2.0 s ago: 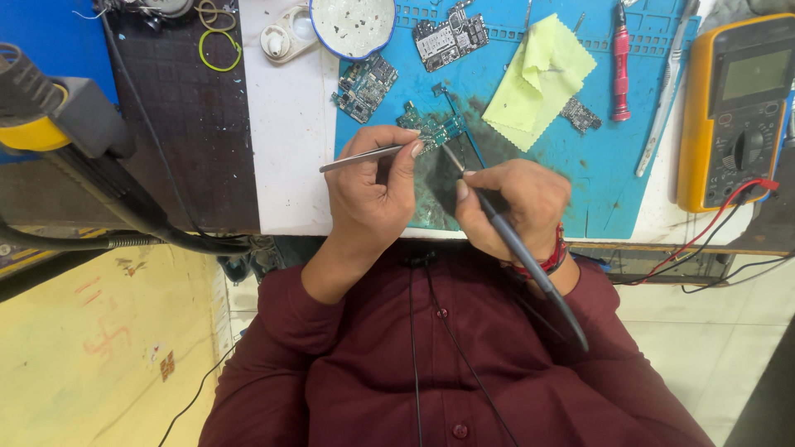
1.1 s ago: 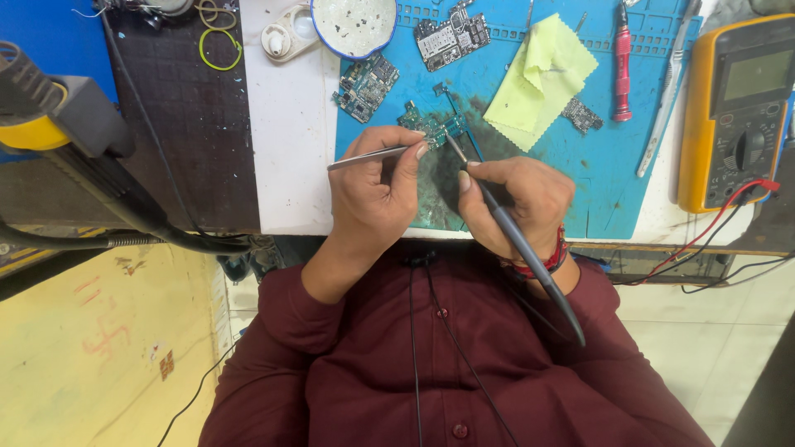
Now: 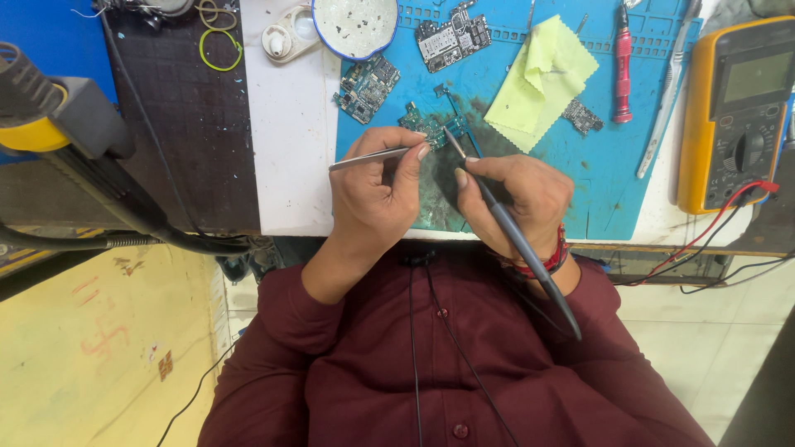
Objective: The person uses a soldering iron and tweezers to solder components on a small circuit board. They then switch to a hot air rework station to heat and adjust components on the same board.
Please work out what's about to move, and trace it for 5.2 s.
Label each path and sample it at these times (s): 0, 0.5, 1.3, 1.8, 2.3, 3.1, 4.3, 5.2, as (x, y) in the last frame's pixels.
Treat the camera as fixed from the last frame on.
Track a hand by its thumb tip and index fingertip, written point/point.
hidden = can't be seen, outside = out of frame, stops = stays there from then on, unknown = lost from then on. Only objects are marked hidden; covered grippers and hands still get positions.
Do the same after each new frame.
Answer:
grey soldering iron: (501, 216) (501, 216) (501, 216) (500, 216) (502, 217) (514, 206) stops

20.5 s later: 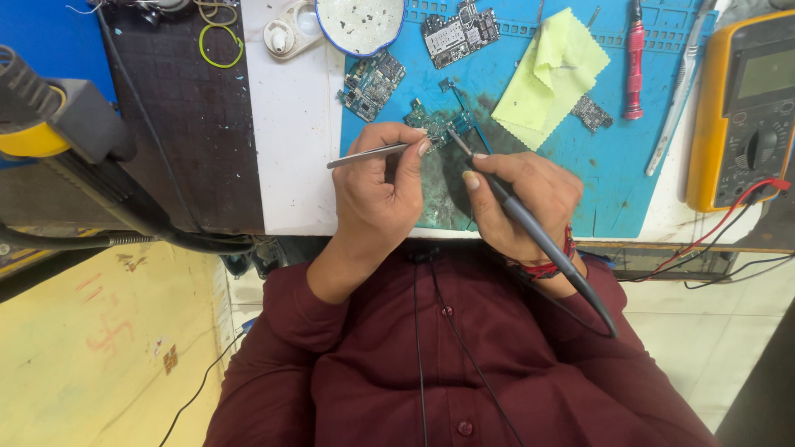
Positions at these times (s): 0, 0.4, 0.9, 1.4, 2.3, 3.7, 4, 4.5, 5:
silver metal tweezers: (376, 153) (377, 153) (377, 152) (377, 152) (377, 166) (339, 123) (333, 95) (379, 107) (392, 118)
grey soldering iron: (515, 209) (516, 209) (518, 209) (520, 199) (511, 191) (458, 160) (488, 156) (521, 186) (520, 191)
left hand: (421, 139)/(414, 134) (421, 139)/(414, 135) (421, 139)/(414, 135) (422, 140)/(415, 135) (423, 153)/(414, 147) (375, 113)/(366, 101) (376, 88)/(364, 78) (424, 106)/(420, 100) (432, 118)/(427, 111)
right hand: (469, 173)/(481, 160) (469, 171)/(481, 159) (473, 171)/(485, 161) (480, 160)/(492, 149) (486, 157)/(499, 135) (428, 130)/(448, 94) (454, 127)/(480, 84) (482, 150)/(493, 140) (481, 153)/(490, 149)

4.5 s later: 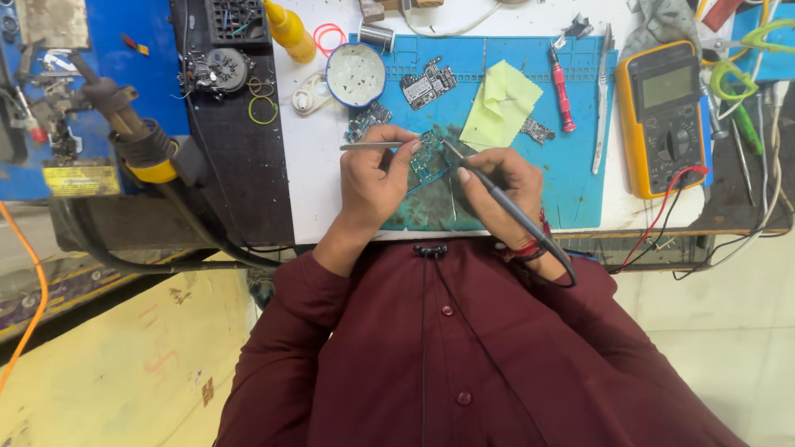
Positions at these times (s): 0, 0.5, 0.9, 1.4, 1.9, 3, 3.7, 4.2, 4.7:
grey soldering iron: (503, 199) (502, 202) (503, 204) (503, 204) (508, 181) (524, 177) (522, 271) (735, 307) hidden
right hand: (467, 172)/(475, 164) (466, 175)/(473, 171) (467, 177)/(474, 172) (467, 177)/(474, 171) (471, 159)/(481, 143) (481, 160)/(487, 152) (500, 241)/(507, 229) (750, 254)/(741, 229) unknown

